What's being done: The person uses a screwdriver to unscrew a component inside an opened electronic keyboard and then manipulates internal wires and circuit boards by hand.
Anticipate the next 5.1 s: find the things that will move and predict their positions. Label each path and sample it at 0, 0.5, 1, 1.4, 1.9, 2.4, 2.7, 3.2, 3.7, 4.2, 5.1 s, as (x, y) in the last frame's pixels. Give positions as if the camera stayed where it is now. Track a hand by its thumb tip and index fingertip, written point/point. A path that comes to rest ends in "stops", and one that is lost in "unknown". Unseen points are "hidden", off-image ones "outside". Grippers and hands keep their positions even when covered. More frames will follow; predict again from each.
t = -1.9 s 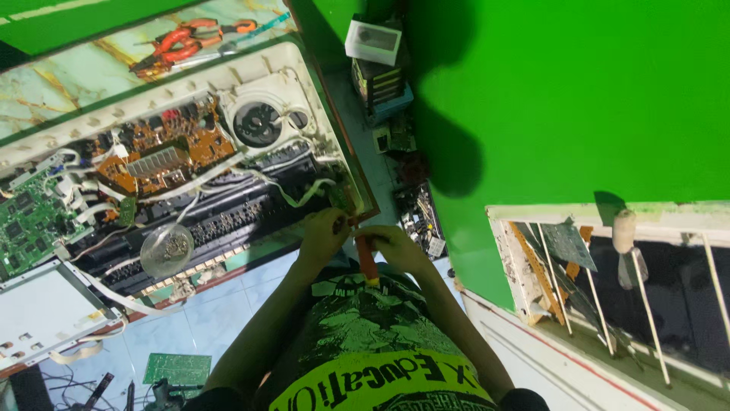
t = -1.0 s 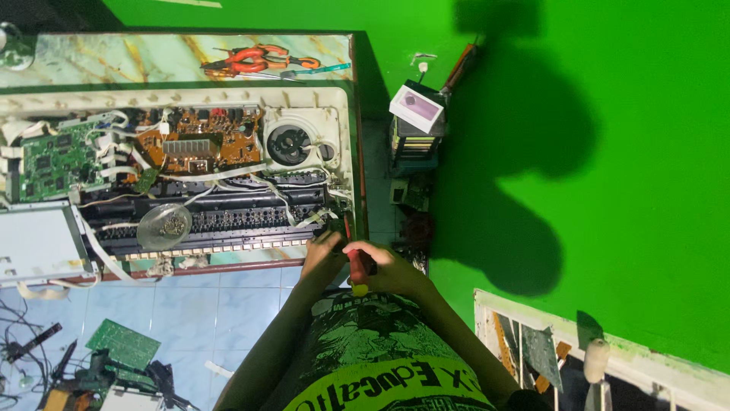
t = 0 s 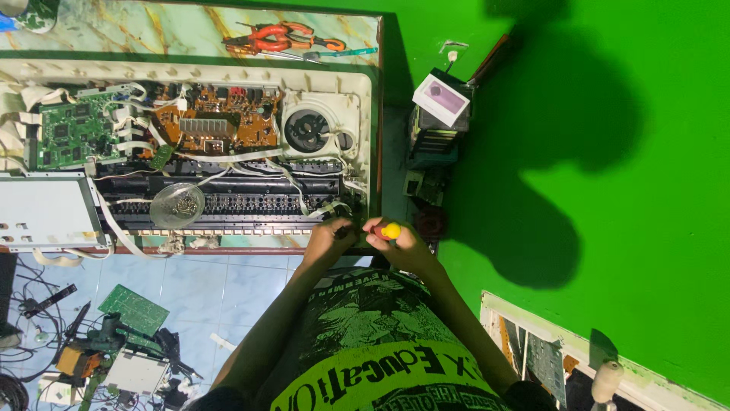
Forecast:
left hand: (353, 236)/(353, 224) (349, 240)/(351, 229) (351, 241)/(352, 233) stops

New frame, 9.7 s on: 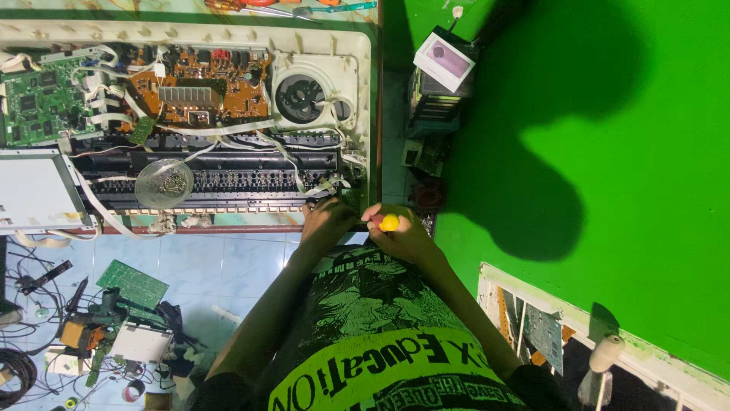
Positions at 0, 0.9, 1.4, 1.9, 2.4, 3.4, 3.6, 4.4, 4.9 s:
red screwdriver with yellow cap: (382, 221) (368, 230) (364, 229) (362, 231) (360, 231) (355, 230) (355, 230) (360, 230) (363, 230)
right hand: (372, 227)/(368, 219) (358, 236)/(356, 226) (358, 247)/(356, 220) (355, 245)/(351, 225) (364, 236)/(347, 228) (360, 234)/(345, 223) (361, 233)/(348, 224) (356, 230)/(347, 223) (361, 233)/(351, 226)

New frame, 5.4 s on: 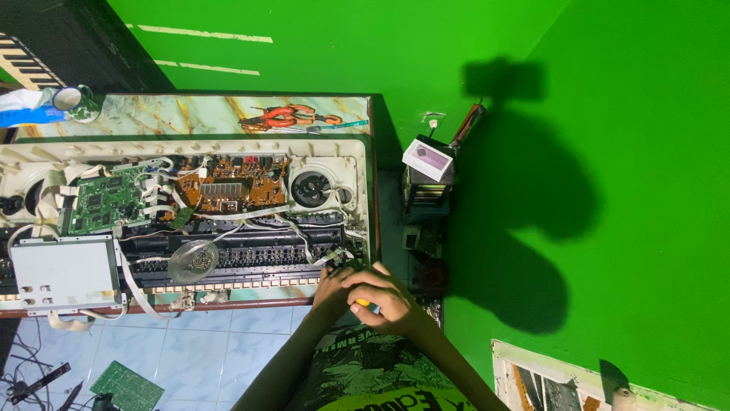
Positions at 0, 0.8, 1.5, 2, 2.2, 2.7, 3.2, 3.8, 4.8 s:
right hand: (354, 306)/(356, 301) (363, 307)/(354, 300) (353, 316)/(355, 298) (364, 312)/(359, 306) (365, 306)/(356, 297) (363, 302)/(348, 294) (351, 313)/(353, 294) (357, 304)/(347, 288) (355, 308)/(348, 285)

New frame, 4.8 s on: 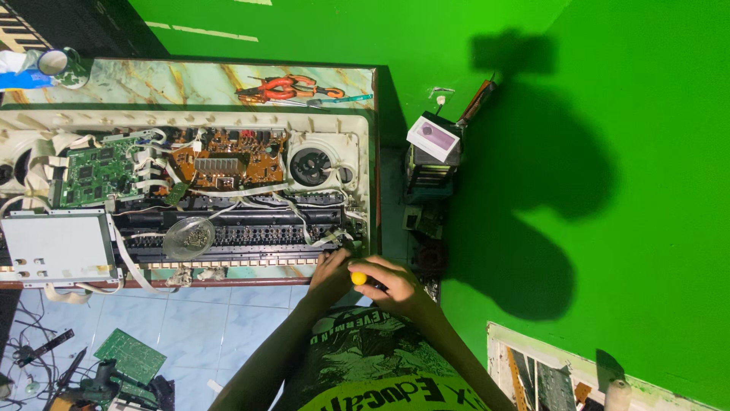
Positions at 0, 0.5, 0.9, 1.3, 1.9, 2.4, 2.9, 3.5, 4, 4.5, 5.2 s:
right hand: (357, 291)/(351, 267) (351, 292)/(357, 269) (367, 283)/(352, 263) (360, 288)/(353, 274) (350, 293)/(355, 272) (356, 283)/(360, 262) (359, 293)/(350, 275) (348, 287)/(364, 272) (364, 290)/(354, 273) (355, 288)/(348, 270) (352, 292)/(359, 269)

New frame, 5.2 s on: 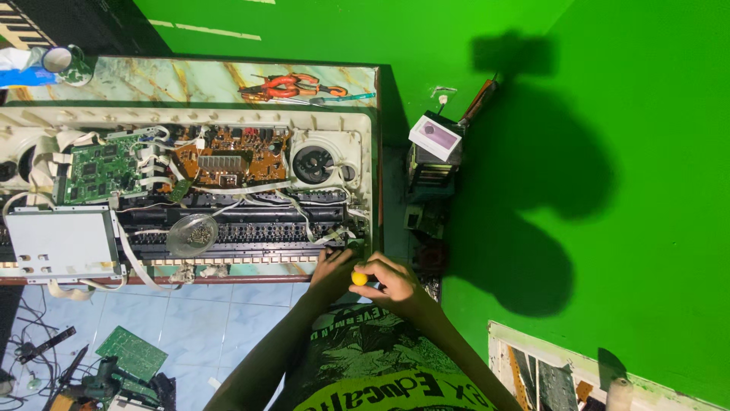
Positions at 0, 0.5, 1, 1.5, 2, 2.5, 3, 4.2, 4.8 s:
red screwdriver with yellow cap: (359, 276) (360, 273) (373, 264) (361, 242) (339, 248) (383, 227) (370, 239) (365, 237) (363, 242)
small green circuit board with ribbon cable: (357, 245) (356, 244) (354, 241) (334, 246) (338, 247) (357, 255) stops
left hand: (353, 279)/(360, 263) (354, 277)/(361, 260) (357, 268)/(360, 255) (324, 240)/(311, 222) (320, 238)/(295, 213) (348, 267)/(349, 256) (352, 269)/(352, 260) (350, 265)/(350, 247) (353, 267)/(357, 255)
right hand: (353, 292)/(360, 269) (349, 288)/(366, 270) (364, 269)/(379, 257) (392, 246)/(401, 240) (370, 264)/(358, 252) (389, 249)/(380, 250) (370, 263)/(376, 254) (369, 260)/(371, 260) (362, 267)/(364, 258)

